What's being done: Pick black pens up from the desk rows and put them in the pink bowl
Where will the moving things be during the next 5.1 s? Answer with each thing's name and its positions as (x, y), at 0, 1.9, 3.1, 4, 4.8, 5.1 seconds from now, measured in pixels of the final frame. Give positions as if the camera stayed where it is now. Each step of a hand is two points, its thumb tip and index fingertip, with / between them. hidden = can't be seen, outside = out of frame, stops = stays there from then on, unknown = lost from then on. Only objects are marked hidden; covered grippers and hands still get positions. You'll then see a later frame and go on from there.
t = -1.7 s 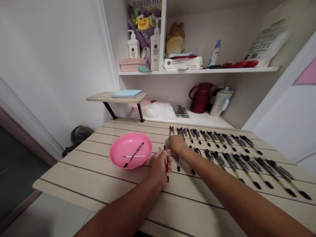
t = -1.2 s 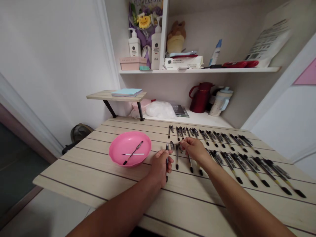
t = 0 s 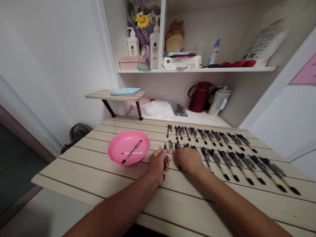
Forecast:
black pen: (164, 161) (168, 163) (163, 161) (163, 161) (165, 156) (167, 153)
left hand: (168, 151)/(169, 152) (170, 152)/(172, 156) (164, 150)/(167, 152) (165, 150)/(166, 151) (167, 151)/(168, 148) (168, 148)/(167, 145)

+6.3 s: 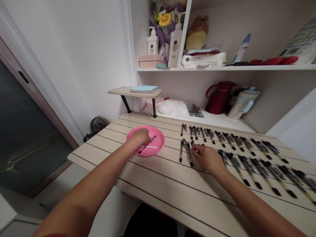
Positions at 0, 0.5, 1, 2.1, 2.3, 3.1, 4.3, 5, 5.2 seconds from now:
black pen: (147, 144) (179, 138) (188, 166) (178, 152) (177, 152) (179, 150) stops
clear black pen cap: hidden hidden (197, 151) (187, 120) (182, 121) hidden (177, 125) stops
left hand: (150, 140)/(148, 141) (179, 142)/(177, 142) (196, 159)/(196, 162) (183, 143)/(183, 145) (182, 142)/(182, 145) (183, 143)/(183, 146) (180, 141)/(181, 145) stops
right hand: (193, 151)/(192, 153) (194, 141)/(188, 142) (198, 140)/(194, 144) (185, 119)/(187, 122) (179, 122)/(181, 125) (176, 125)/(176, 123) (180, 131)/(179, 137) (179, 131)/(178, 134) (184, 125)/(184, 124)

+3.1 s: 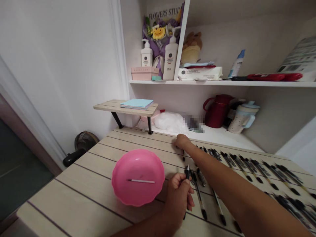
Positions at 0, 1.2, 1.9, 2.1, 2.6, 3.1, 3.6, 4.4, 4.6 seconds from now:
left hand: (190, 180)/(190, 182) (187, 179)/(188, 183) (186, 178)/(187, 182) (186, 179)/(188, 182) (182, 175)/(185, 180) stops
right hand: (176, 144)/(176, 142) (186, 165)/(184, 172) (184, 163)/(183, 167) (189, 153)/(189, 151) (182, 150)/(180, 149) (183, 150)/(179, 149) (182, 151)/(180, 151) (176, 152)/(177, 152) (178, 152)/(177, 153)

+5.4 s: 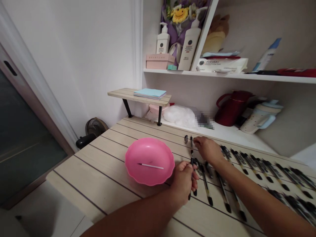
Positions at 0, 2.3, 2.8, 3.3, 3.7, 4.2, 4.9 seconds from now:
black pen: (191, 177) hidden hidden (185, 139) stops
right hand: (197, 143)/(194, 144) (229, 221)/(220, 223) (230, 220)/(221, 222) (233, 219)/(228, 227) (233, 219)/(230, 229) (237, 218)/(228, 221) (223, 203)/(209, 189)

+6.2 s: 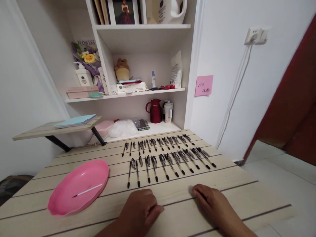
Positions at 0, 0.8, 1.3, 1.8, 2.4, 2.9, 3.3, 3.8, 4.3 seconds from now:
black pen: (206, 158) (206, 158) (206, 158) (206, 158) (208, 158) (205, 152) (170, 186) (162, 181) (164, 183)
left hand: (161, 207)/(153, 217) (191, 236)/(177, 231) (181, 235)/(176, 231) (180, 232)/(176, 229) (182, 233)/(177, 230) (186, 227)/(179, 225) (164, 174)/(170, 174) (169, 182)/(166, 183) (171, 186)/(168, 186)
right hand: (197, 193)/(194, 198) (210, 186)/(208, 192) (211, 182)/(210, 187) (210, 152)/(210, 155) (213, 158)/(214, 160) (210, 161)/(212, 162) (177, 192)/(181, 195) (180, 174)/(179, 168) (177, 165)/(175, 164)

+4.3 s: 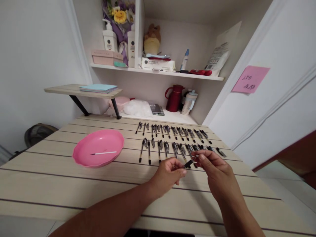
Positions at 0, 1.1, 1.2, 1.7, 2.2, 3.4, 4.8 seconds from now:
black pen: (184, 167) (184, 168) (184, 169) (184, 171) (184, 171) (183, 173) (182, 175)
left hand: (188, 172)/(183, 171) (189, 174)/(184, 172) (188, 173)/(183, 172) (189, 172)/(184, 174) (189, 172)/(184, 173) (188, 171)/(186, 174) (185, 168)/(188, 177)
right hand: (200, 155)/(195, 153) (195, 161)/(192, 158) (195, 161)/(191, 158) (196, 162)/(191, 159) (196, 161)/(191, 158) stops

